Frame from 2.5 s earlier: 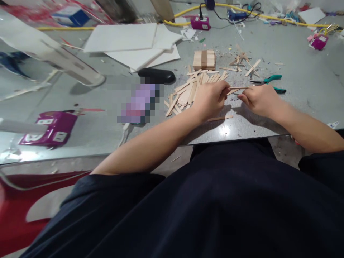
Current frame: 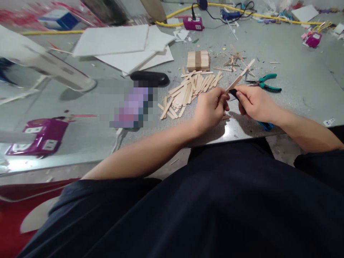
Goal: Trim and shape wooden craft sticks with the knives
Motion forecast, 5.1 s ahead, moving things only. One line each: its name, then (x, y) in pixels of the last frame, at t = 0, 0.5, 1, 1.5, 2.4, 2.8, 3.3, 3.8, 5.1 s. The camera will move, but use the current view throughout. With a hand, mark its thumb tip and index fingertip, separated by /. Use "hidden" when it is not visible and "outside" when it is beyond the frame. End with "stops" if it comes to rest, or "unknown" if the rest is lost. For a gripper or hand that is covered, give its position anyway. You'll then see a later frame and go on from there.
blue and black utility knife: (249, 108) (251, 111) (249, 110) (248, 108) (248, 105) (253, 96) (248, 102) (252, 91) (248, 87)
wooden craft stick: (233, 84) (234, 83) (233, 81) (234, 79) (234, 82) (233, 77) (241, 88) (237, 90) (229, 92)
left hand: (226, 96)/(226, 101) (227, 94)/(226, 100) (229, 90)/(227, 98) (235, 88)/(227, 99) (239, 91)/(231, 98) (236, 85)/(228, 96) (236, 101)/(231, 110) (235, 95)/(235, 103) (226, 101)/(225, 109)
right hand: (226, 92)/(233, 104) (225, 89)/(235, 102) (225, 90)/(231, 100) (223, 89)/(232, 103) (226, 96)/(236, 105) (237, 96)/(236, 96) (237, 104)/(240, 107) (241, 91)/(243, 97) (232, 89)/(244, 88)

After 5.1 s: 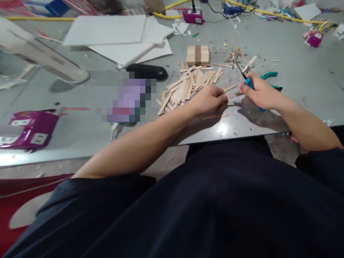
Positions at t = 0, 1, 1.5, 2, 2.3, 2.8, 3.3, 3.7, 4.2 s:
blue and black utility knife: (249, 84) (246, 103) stops
wooden craft stick: (230, 89) (231, 80) (231, 69) (229, 66) (229, 69) (228, 74) (224, 67) (232, 80) (229, 97)
wooden craft stick: (216, 117) (216, 116) (230, 95) (231, 91) (231, 89) (232, 85) (231, 91) (225, 120) (226, 121)
left hand: (226, 99)/(225, 106) (220, 89)/(220, 89) (220, 78)/(219, 80) (222, 77)/(220, 80) (220, 82)/(220, 84) (221, 84)/(220, 86) (217, 77)/(215, 81) (222, 86)/(218, 89) (220, 103)/(220, 103)
right hand: (232, 86)/(245, 86) (224, 113)/(223, 108) (230, 102)/(231, 99) unknown

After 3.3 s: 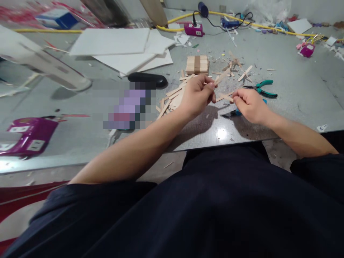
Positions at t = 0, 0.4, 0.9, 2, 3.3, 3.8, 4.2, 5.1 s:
wooden craft stick: (222, 76) (229, 88) (227, 104) stops
wooden craft stick: (228, 98) (223, 126) stops
left hand: (214, 86)/(213, 89) (219, 94)/(215, 96) (217, 109)/(217, 110) (215, 111)/(216, 112) (214, 112)/(215, 111) (213, 112)/(213, 111) (213, 112)/(213, 111) (215, 106)/(213, 109)
right hand: (230, 99)/(231, 106) (222, 127)/(226, 128) (242, 118)/(240, 112) (235, 111)/(236, 108) (233, 112)/(236, 108) (230, 113)/(233, 109) (231, 111)/(234, 107) (235, 106)/(238, 105)

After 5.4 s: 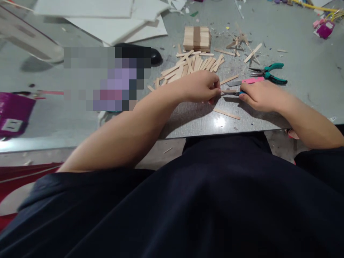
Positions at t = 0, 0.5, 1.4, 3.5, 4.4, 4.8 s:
blue and black utility knife: (244, 92) (243, 94) (243, 95) (249, 76) (255, 83) (252, 81)
wooden craft stick: (230, 91) (229, 92) (228, 89) hidden (235, 56) (232, 55)
right hand: (237, 97)/(241, 96) (237, 97)/(241, 96) (235, 99)/(239, 95) (241, 76)/(243, 77) (242, 79)/(240, 84) (240, 80)/(240, 85)

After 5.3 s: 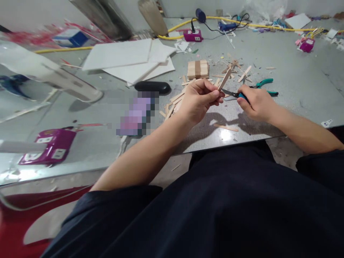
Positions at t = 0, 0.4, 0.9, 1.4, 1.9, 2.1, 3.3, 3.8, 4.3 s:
blue and black utility knife: (243, 97) (243, 97) (242, 97) (243, 101) (243, 100) (243, 100) (253, 100) (256, 105) (255, 104)
wooden craft stick: (224, 80) (223, 79) (223, 79) (224, 88) (225, 85) (224, 85) (246, 108) (251, 118) (252, 112)
left hand: (223, 93)/(210, 91) (221, 93)/(209, 92) (220, 93)/(209, 92) (221, 100)/(211, 97) (219, 101)/(214, 100) (218, 100)/(215, 99) (229, 116)/(232, 113) (239, 118)/(220, 118) (232, 118)/(224, 122)
right hand: (233, 100)/(235, 99) (233, 100)/(235, 99) (234, 100)/(234, 99) (232, 102)/(235, 102) (232, 101)/(234, 100) (231, 101)/(234, 100) (235, 113)/(238, 100) (234, 115)/(239, 102) (241, 118)/(239, 103)

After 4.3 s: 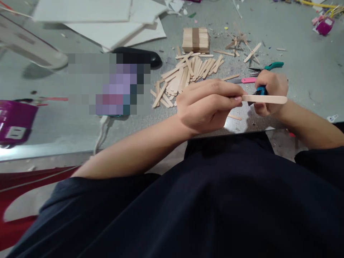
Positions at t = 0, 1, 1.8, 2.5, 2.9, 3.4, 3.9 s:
blue and black utility knife: (261, 91) (260, 79) (253, 84) (250, 87) (249, 90) (249, 94) (249, 94)
wooden craft stick: (264, 99) (245, 55) (237, 63) (232, 61) (235, 67) (236, 72) (237, 73)
left hand: (242, 103)/(227, 109) (235, 71)/(222, 69) (240, 79)/(222, 100) (227, 80)/(228, 94) (229, 84)/(212, 98) (227, 90)/(214, 101) (227, 92)/(217, 100)
right hand: (245, 106)/(243, 89) (252, 86)/(243, 83) (244, 92)/(240, 88) (242, 92)/(239, 91) (240, 94)/(243, 96) (242, 100)/(247, 100) (240, 102)/(246, 101)

